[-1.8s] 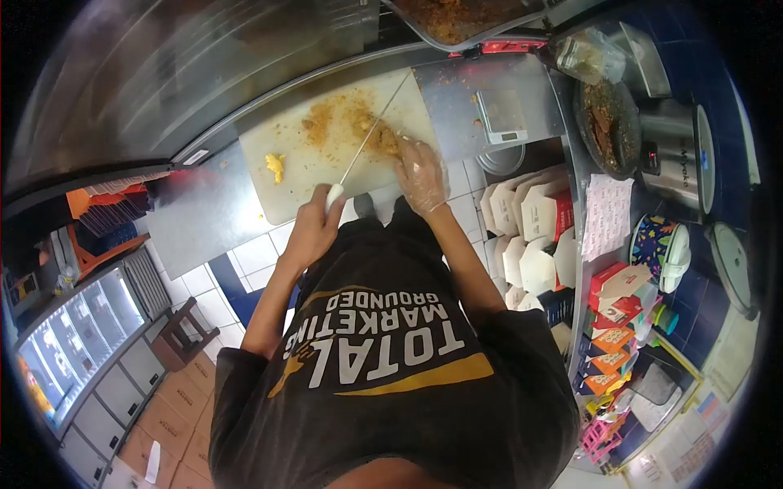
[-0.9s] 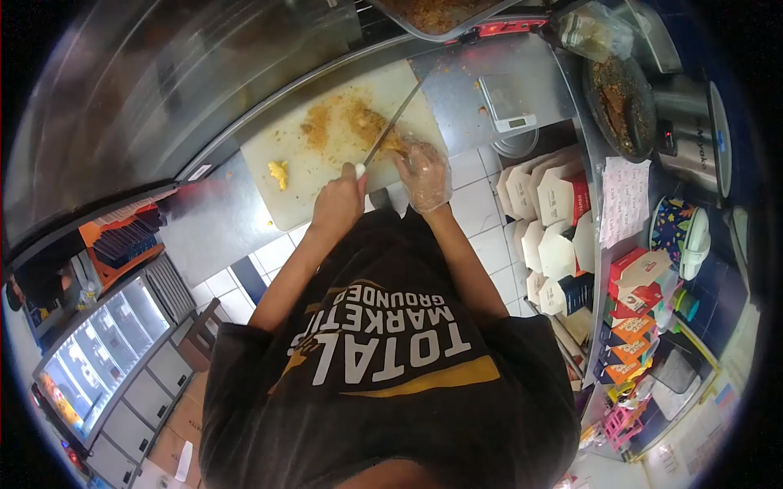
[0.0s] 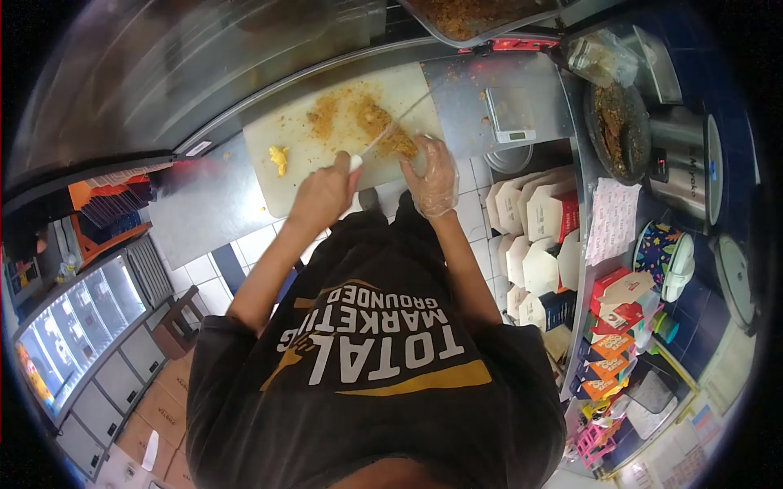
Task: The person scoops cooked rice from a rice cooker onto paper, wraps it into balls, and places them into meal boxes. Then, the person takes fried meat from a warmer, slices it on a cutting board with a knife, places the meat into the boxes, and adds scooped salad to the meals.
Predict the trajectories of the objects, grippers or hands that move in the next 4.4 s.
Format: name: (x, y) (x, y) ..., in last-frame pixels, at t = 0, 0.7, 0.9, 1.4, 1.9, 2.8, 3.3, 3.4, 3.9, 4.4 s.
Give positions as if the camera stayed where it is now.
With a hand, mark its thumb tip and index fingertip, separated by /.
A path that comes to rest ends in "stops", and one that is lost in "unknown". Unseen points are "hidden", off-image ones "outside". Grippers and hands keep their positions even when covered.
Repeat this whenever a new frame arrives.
white-handled chef's knife: (385, 132) (366, 115) (367, 111) (314, 177) (374, 194) (502, 272) (384, 223) (359, 212) (337, 186) (338, 184)
breaded fried chicken fillet: (385, 128) (379, 124) (377, 124) (363, 110) (542, 232) hidden hidden hidden hidden hidden
left hand: (360, 173)/(343, 169) (335, 144)/(321, 137) (338, 140)/(325, 133) (297, 224)/(292, 214) (362, 254)/(351, 253) (480, 309)/(468, 304) (370, 280)/(360, 279) (350, 278)/(340, 278) (325, 250)/(317, 251) (326, 247)/(316, 241)
right hand: (407, 158)/(420, 139) (387, 154)/(403, 122) (383, 153)/(398, 121) (354, 129)/(350, 112) (547, 231)/(542, 207) (635, 395)/(638, 388) unknown

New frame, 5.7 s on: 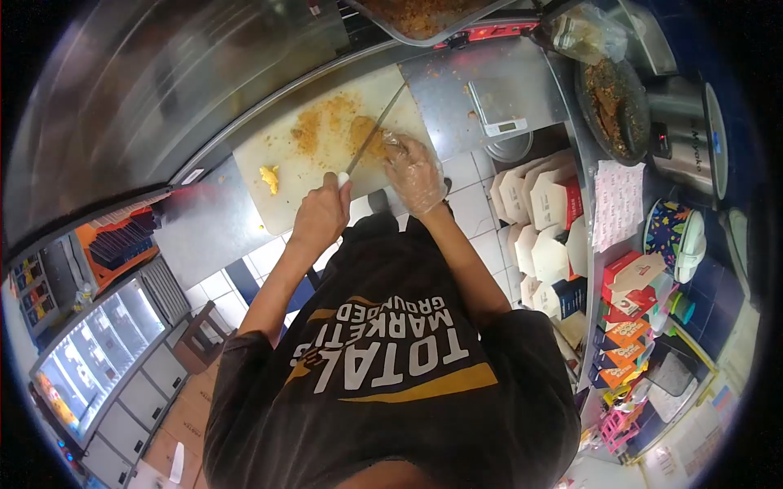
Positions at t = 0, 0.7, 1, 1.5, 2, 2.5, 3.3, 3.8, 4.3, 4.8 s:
white-handled chef's knife: (367, 141) (389, 127) (398, 132) (362, 126) (360, 121) (338, 131) (397, 216) (561, 261) (489, 234) (407, 175)
breaded fried chicken fillet: (371, 137) (375, 136) (375, 135) (370, 137) (370, 133) (365, 133) (551, 219) hidden hidden hidden
left hand: (348, 185)/(333, 189) (371, 167)/(356, 166) (377, 176)/(361, 176) (340, 159)/(322, 159) (339, 153)/(320, 151) (315, 181)/(301, 177) (390, 271)/(382, 287) (535, 296)/(522, 305) (481, 281)/(473, 282) (412, 226)/(410, 236)
right hand: (387, 163)/(388, 143) (393, 164)/(399, 142) (400, 161)/(409, 147) (388, 161)/(393, 132) (382, 159)/(388, 129) (355, 150)/(367, 110) (564, 212)/(551, 198) (637, 367)/(634, 363) (687, 254)/(695, 243) (600, 97)/(611, 97)

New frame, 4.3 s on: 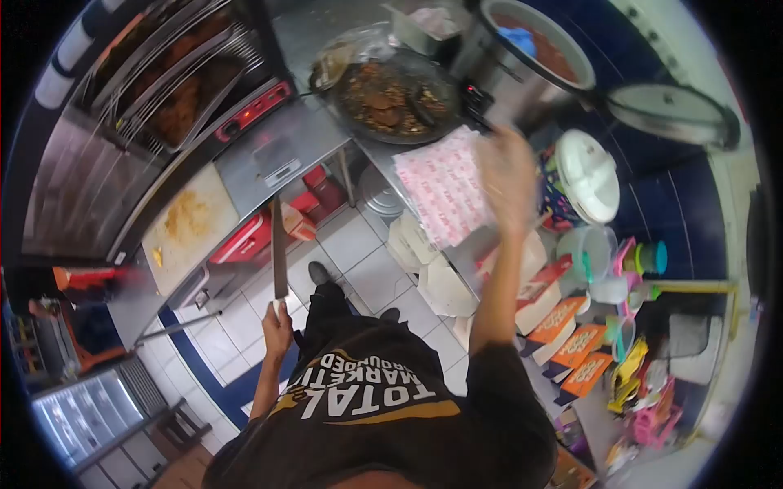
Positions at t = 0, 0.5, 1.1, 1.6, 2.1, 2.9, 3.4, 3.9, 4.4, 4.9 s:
white-handled chef's knife: (279, 260) (212, 232) (202, 247) (189, 248) (223, 309) (193, 274) (189, 230) (203, 216) (202, 208) (195, 215)
dark brown meat patty: hidden (363, 102) (376, 111) (255, 149) (215, 195) (198, 218) stops
left hand: (281, 303)/(284, 309) (215, 265)/(223, 276) (214, 276)/(220, 285) (198, 273)/(202, 279) (232, 336)/(229, 338) (193, 311)/(206, 320) (189, 263)/(187, 269) (201, 251)/(196, 256) (201, 246)/(194, 250) (190, 247)/(185, 250)
right hand: (487, 155)/(505, 138) (347, 100)/(372, 93) (367, 109)/(388, 105) (247, 160)/(274, 148) (209, 210)/(227, 191) (201, 230)/(204, 203) (207, 226)/(207, 202) stops

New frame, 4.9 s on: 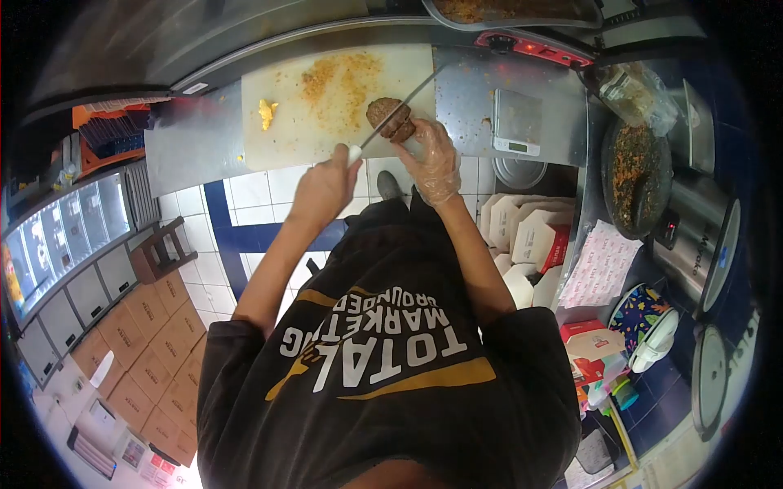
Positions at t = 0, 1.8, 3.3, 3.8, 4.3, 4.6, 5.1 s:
white-handled chef's knife: (388, 120) (402, 163) (402, 180) (385, 111) (378, 112) stops
dark brown meat patty: (390, 119) (537, 147) hidden hidden hidden hidden hidden
metal tray of breaded chicken: (514, 11) (514, 11) (514, 11) (514, 11) (514, 11) outside outside
left hand: (358, 163)/(342, 159) (389, 232)/(385, 242) (389, 253)/(381, 246) (351, 159)/(341, 144) (108, 86)/(73, 112) (115, 72)/(78, 96) (137, 71)/(103, 86)
right hand: (400, 144)/(415, 120) (559, 139)/(545, 143) (602, 381)/(612, 388) unknown

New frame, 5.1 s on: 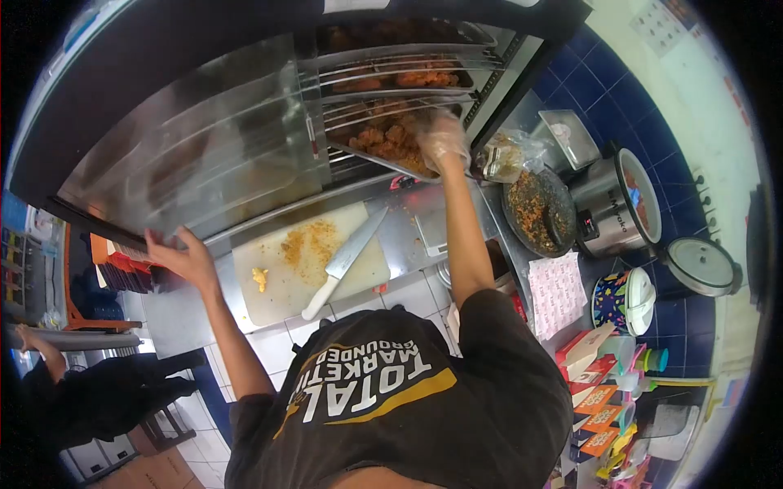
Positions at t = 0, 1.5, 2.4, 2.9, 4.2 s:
sliding glass warmer door: (202, 153) (202, 153) (202, 163) (202, 165) (216, 174)
small golden fried piece: (425, 127) (542, 200) (438, 112) hidden hidden
left hand: (182, 226)/(151, 228) (440, 143)/(439, 138) (335, 162)/(313, 145) (332, 162)/(313, 146) (187, 176)/(136, 188)
right hand: (420, 129)/(436, 131) (537, 205)/(545, 198) (430, 124)/(440, 111) (404, 120)/(423, 110) (317, 192)/(314, 172)

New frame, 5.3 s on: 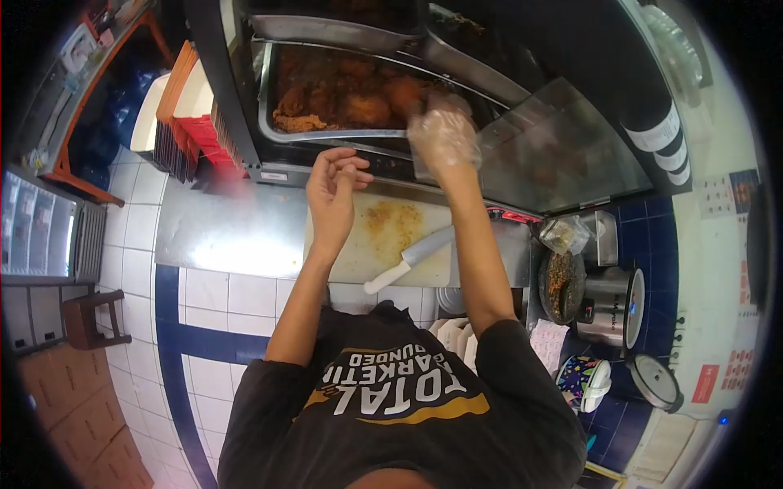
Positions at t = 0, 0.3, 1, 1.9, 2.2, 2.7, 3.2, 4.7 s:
reddish fried meat piece: (410, 98) (398, 89) (553, 248) hidden hidden hidden hidden hidden
crispy fried chicken piece: hidden hidden hidden hidden hidden hidden (475, 211) (562, 283)
left hand: (348, 166)/(351, 152) (347, 198)/(351, 187) (435, 276)/(429, 268) (423, 293)/(427, 293) (359, 265)/(365, 263) (313, 257)/(320, 258) (372, 257)/(374, 256) (495, 281)/(492, 282)
right hand: (417, 111)/(421, 106) (392, 101)/(394, 99) (548, 268)/(559, 262) (569, 338)/(578, 330) (396, 159)/(399, 146) (376, 138)/(385, 140) (482, 239)/(496, 228) (571, 283)/(573, 280)

